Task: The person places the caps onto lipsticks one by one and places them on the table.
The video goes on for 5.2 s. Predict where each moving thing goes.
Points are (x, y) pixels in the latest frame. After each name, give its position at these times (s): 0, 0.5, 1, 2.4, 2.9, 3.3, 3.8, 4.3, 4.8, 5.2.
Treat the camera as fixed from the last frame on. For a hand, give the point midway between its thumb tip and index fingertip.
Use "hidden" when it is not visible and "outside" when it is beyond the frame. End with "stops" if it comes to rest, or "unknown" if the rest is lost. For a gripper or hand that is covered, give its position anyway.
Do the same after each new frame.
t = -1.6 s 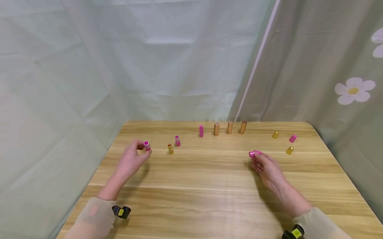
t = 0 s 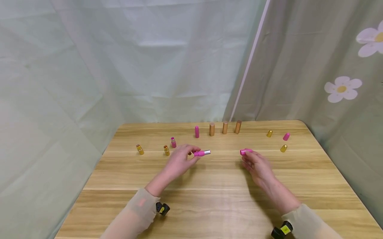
pink lipstick base: (202, 153) (209, 154) (209, 154) (212, 156) (211, 156) (211, 153) (195, 137) (189, 132) stops
pink lipstick cap: (245, 152) (228, 152) (223, 153) (221, 154) (219, 151) (215, 148) (197, 133) (189, 129) stops
left hand: (194, 155) (201, 156) (201, 156) (207, 158) (207, 159) (205, 155) (189, 140) (183, 134) stops
right hand: (239, 152) (222, 152) (216, 155) (214, 153) (212, 150) (210, 149) (222, 152) (233, 153) (236, 155) (237, 155)

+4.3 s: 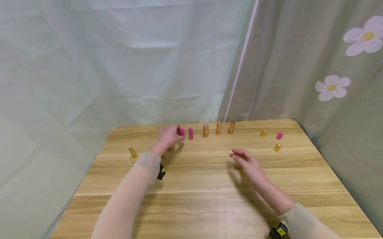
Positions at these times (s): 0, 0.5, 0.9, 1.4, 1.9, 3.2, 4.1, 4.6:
left hand: (177, 136) (175, 138) (175, 137) (173, 120) (179, 120) (208, 192) (204, 197) (202, 196)
right hand: (227, 154) (230, 156) (231, 156) (247, 144) (271, 130) (276, 135) (276, 137) (277, 131)

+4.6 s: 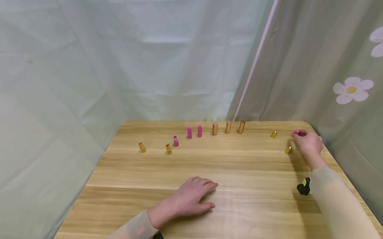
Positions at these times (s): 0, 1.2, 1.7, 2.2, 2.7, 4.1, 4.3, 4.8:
pink lipstick base: (176, 141) (176, 141) (176, 141) (176, 141) (176, 136) (199, 164) stops
pink lipstick cap: (296, 132) (260, 143) (255, 148) (255, 149) (256, 150) (255, 153) stops
left hand: (210, 195) (174, 154) (167, 137) (168, 144) (168, 142) (193, 169) stops
right hand: (289, 133) (251, 142) (247, 147) (247, 148) (247, 150) (247, 152) stops

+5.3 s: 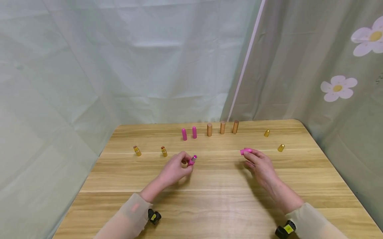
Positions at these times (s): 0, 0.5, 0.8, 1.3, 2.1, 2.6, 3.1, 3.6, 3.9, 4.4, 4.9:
pink lipstick base: (192, 161) (196, 161) (201, 158) (207, 158) (207, 158) (208, 159) (207, 160) (197, 154) (183, 140) (172, 136) (171, 140)
pink lipstick cap: (246, 151) (242, 152) (236, 153) (223, 156) (217, 158) (217, 159) (216, 158) (201, 151) (186, 136) (171, 132) (169, 134)
left hand: (186, 165) (189, 162) (194, 160) (200, 160) (203, 160) (204, 161) (204, 162) (194, 155) (179, 143) (166, 138) (164, 140)
right hand: (238, 151) (235, 153) (229, 154) (215, 157) (211, 158) (211, 158) (208, 157) (210, 158) (220, 157) (226, 157) (228, 158)

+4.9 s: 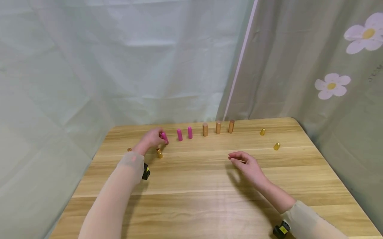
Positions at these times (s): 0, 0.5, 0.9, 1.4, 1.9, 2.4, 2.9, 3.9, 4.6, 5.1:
gold lipstick cap: (277, 146) (277, 146) (277, 146) (277, 146) (277, 146) (277, 146) (277, 146) (273, 143) (248, 146) (235, 149)
left hand: (159, 141) (160, 139) (153, 126) (161, 127) (183, 147) (213, 177) (223, 187) (217, 183) (208, 176) (199, 173)
right hand: (224, 158) (227, 158) (234, 154) (254, 143) (274, 138) (278, 143) (272, 144) (268, 142) (243, 147) (230, 151)

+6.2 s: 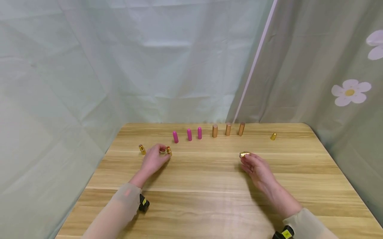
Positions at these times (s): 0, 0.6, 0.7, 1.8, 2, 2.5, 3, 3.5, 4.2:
gold lipstick cap: (245, 155) (244, 155) (245, 156) (246, 154) (246, 153) (240, 154) (231, 156) (226, 157) (224, 157)
gold lipstick base: (169, 151) (168, 151) (168, 151) (185, 153) (192, 154) (206, 154) (214, 157) stops
left hand: (161, 152) (163, 153) (163, 153) (178, 156) (184, 156) (197, 156) (205, 159) (208, 160) (208, 159)
right hand: (238, 155) (238, 156) (238, 156) (239, 155) (239, 154) (234, 154) (225, 156) (219, 157) (217, 157)

